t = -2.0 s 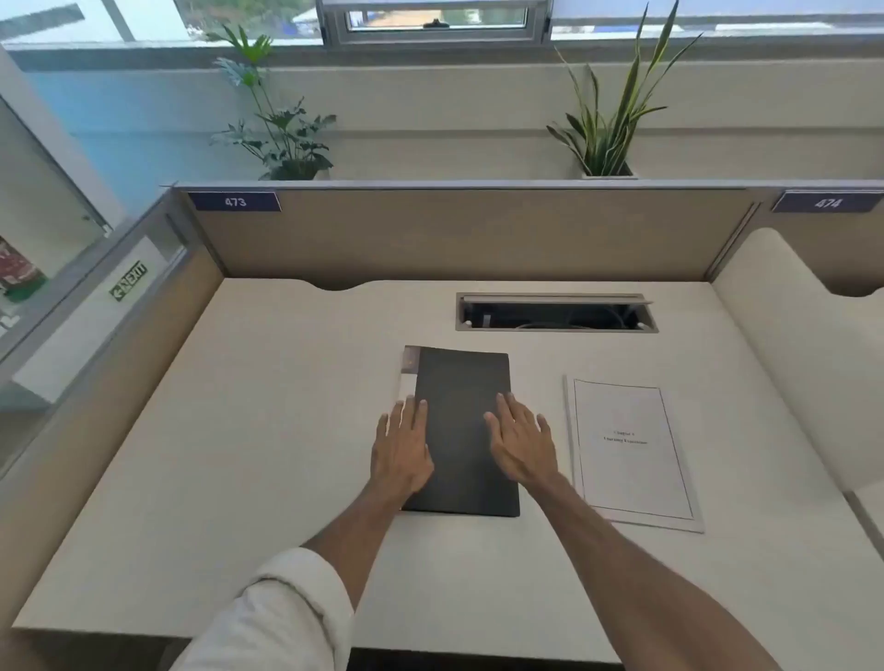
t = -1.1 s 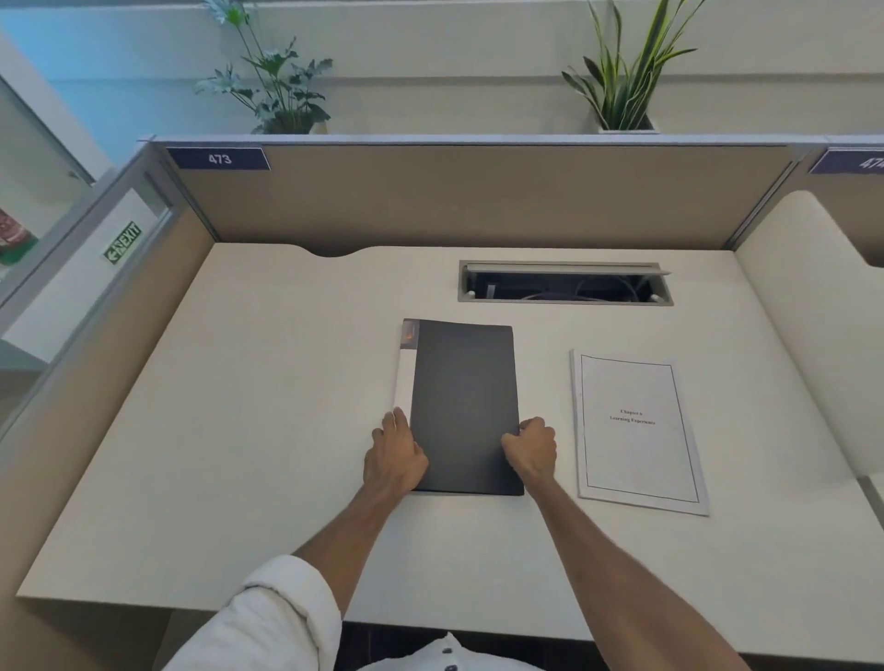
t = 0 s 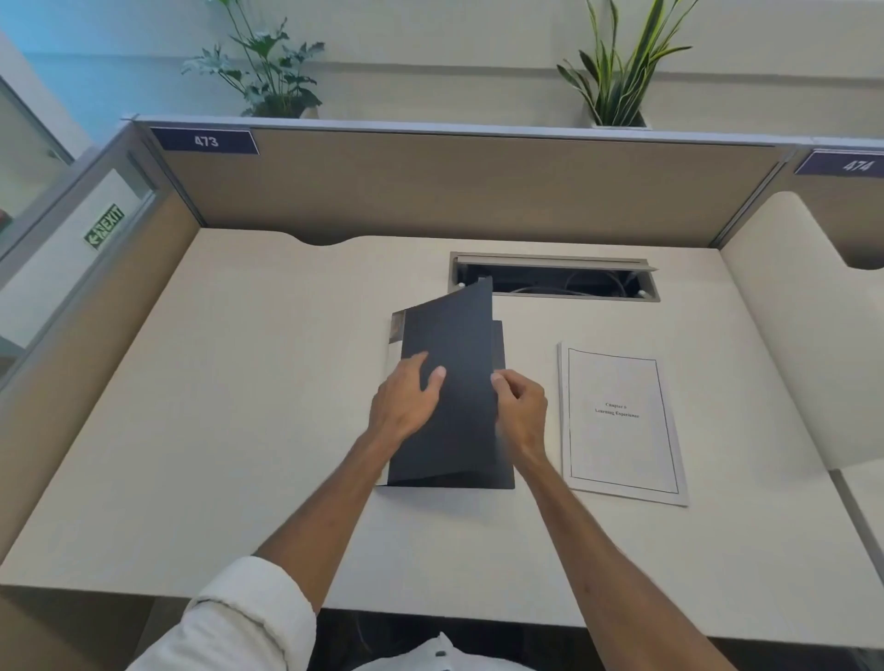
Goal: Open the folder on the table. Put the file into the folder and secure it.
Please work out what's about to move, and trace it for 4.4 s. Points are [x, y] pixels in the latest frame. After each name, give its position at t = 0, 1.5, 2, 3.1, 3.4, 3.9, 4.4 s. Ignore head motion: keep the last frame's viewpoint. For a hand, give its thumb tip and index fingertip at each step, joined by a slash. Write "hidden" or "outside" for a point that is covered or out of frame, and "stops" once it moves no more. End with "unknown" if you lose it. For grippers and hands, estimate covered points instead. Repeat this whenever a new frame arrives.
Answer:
dark gray folder: [447, 397] [381, 397] stops
left hand: [440, 366]/[423, 349] [301, 394]/[280, 365] [380, 395]/[374, 354] [389, 386]/[396, 364] [392, 361]/[400, 361] [394, 355]/[403, 342] [399, 362]/[397, 331]
right hand: [499, 379]/[486, 392] [386, 435]/[401, 395] [419, 410]/[432, 370] [431, 412]/[447, 375] [430, 412]/[446, 375] [431, 411]/[448, 375] [439, 406]/[451, 371]

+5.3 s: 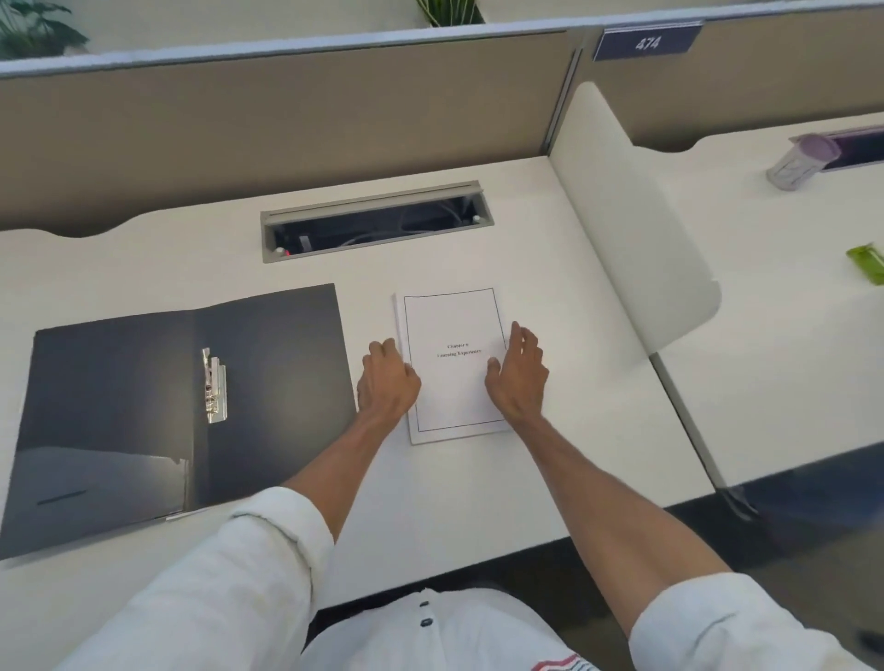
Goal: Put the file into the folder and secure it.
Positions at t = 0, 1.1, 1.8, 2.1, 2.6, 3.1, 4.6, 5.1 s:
stack of white printed papers: [456, 362] [459, 359] [330, 355] [286, 380] [280, 378] stops
left hand: [401, 370]/[391, 355] [407, 370]/[398, 371] [202, 411]/[199, 389] [176, 426]/[168, 396] [192, 432]/[192, 402] [194, 439]/[206, 430] [200, 452]/[210, 443] [191, 447]/[203, 445]
right hand: [498, 360]/[518, 327] [510, 355]/[504, 351] [380, 352]/[380, 360] [333, 372]/[326, 373] [324, 376]/[319, 375] [317, 371]/[336, 363] [325, 376]/[336, 370] [330, 375]/[336, 372]

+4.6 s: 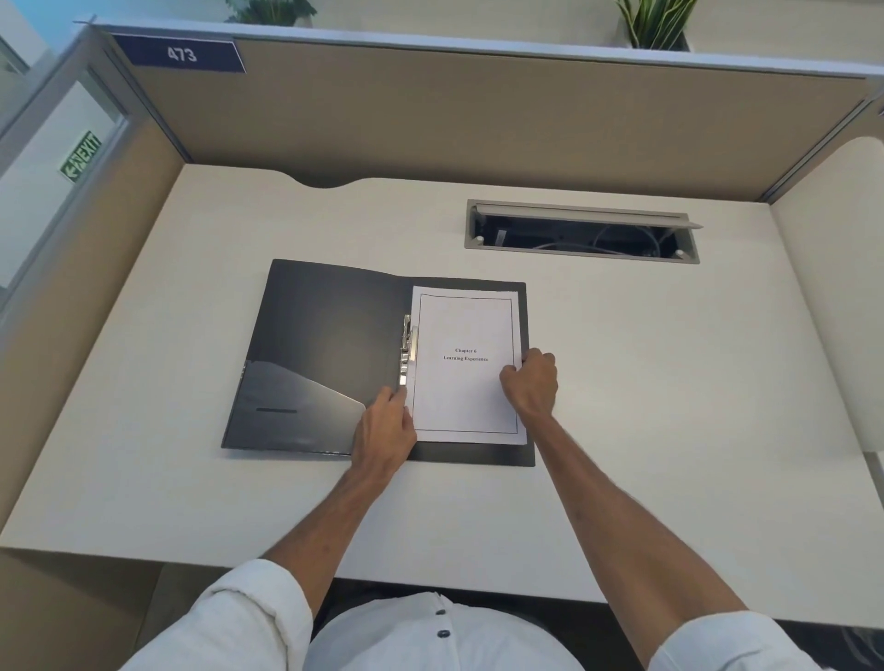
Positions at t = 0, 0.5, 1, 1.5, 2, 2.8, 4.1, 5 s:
left hand: [399, 408]/[402, 401] [392, 400]/[399, 401] [388, 392]/[391, 391] [436, 445]/[430, 368] [435, 438]/[422, 367] [409, 397]/[389, 368] [403, 407]/[404, 413] [397, 330]/[403, 299]
right hand: [520, 372]/[526, 369] [524, 372]/[525, 370] [533, 361]/[532, 368] [475, 300]/[462, 282] [473, 300]/[462, 287] [534, 344]/[522, 325] [536, 404]/[532, 401] [453, 380]/[455, 334]

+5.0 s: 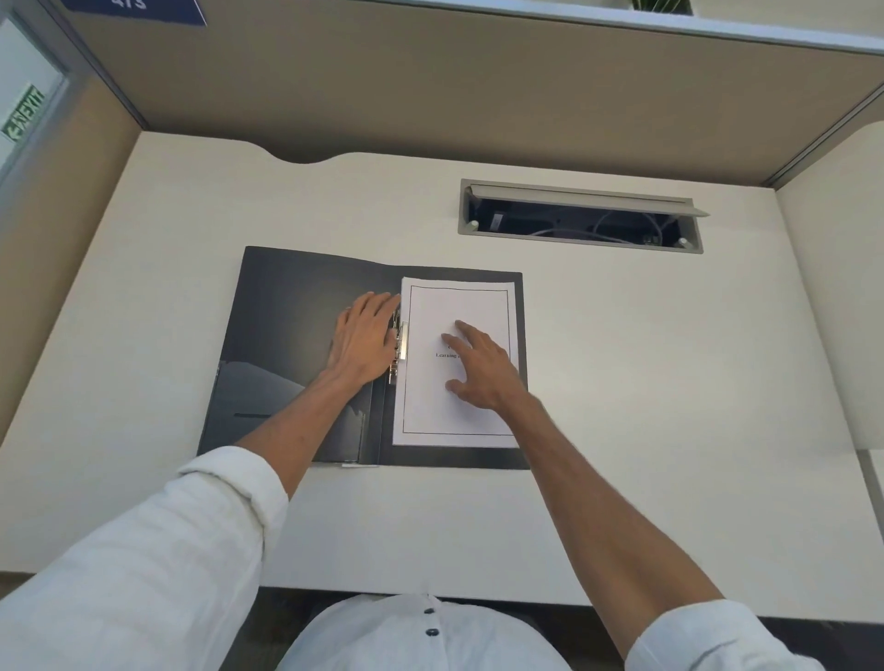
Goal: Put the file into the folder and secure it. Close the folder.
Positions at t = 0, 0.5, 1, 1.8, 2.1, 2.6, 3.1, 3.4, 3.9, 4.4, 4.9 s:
dark gray folder: [377, 360] [377, 360] [377, 360] [377, 360] [377, 360] [377, 360] [373, 363] [368, 369] [431, 376] [476, 369] [469, 372]
left hand: [387, 328]/[393, 293] [385, 319]/[392, 312] [395, 368]/[393, 355] [395, 374]/[371, 325] [395, 375]/[372, 324] [321, 356]/[305, 319] [220, 370]/[214, 347] [198, 348]/[230, 312] [398, 342]/[415, 302] [446, 383]/[447, 348] [441, 397]/[440, 357]
right hand: [448, 381]/[449, 331] [449, 381]/[449, 332] [449, 382]/[449, 333] [452, 381]/[451, 333] [451, 381]/[450, 333] [406, 369]/[405, 333] [304, 385]/[309, 352] [311, 355]/[317, 334] [462, 290]/[421, 311] [539, 379]/[540, 362] [526, 409]/[522, 375]

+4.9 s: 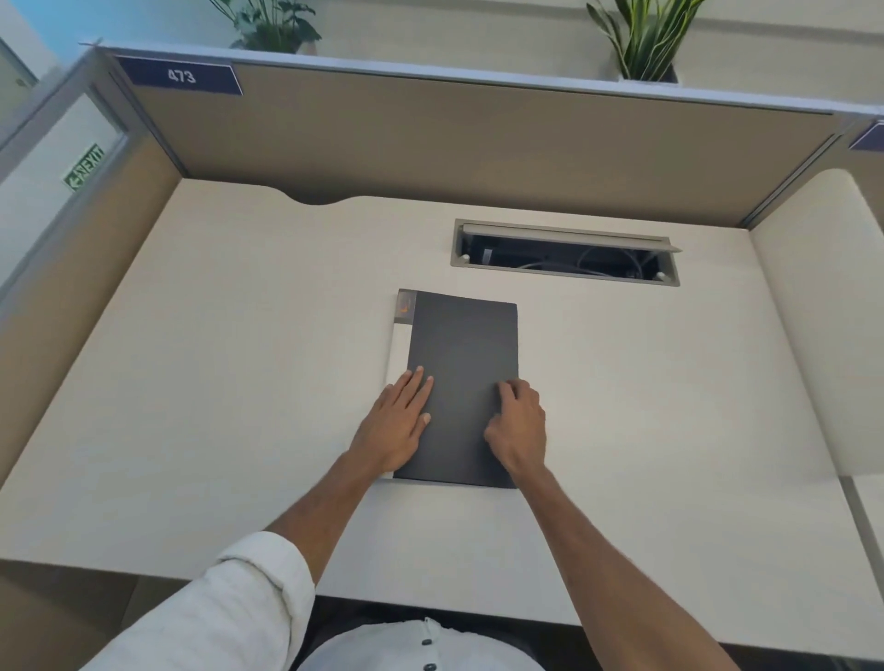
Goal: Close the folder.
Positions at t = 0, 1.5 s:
dark gray folder: [453, 387] [379, 286]
left hand: [424, 408]/[426, 372] [345, 307]/[347, 274]
right hand: [504, 422]/[502, 391] [382, 312]/[397, 278]

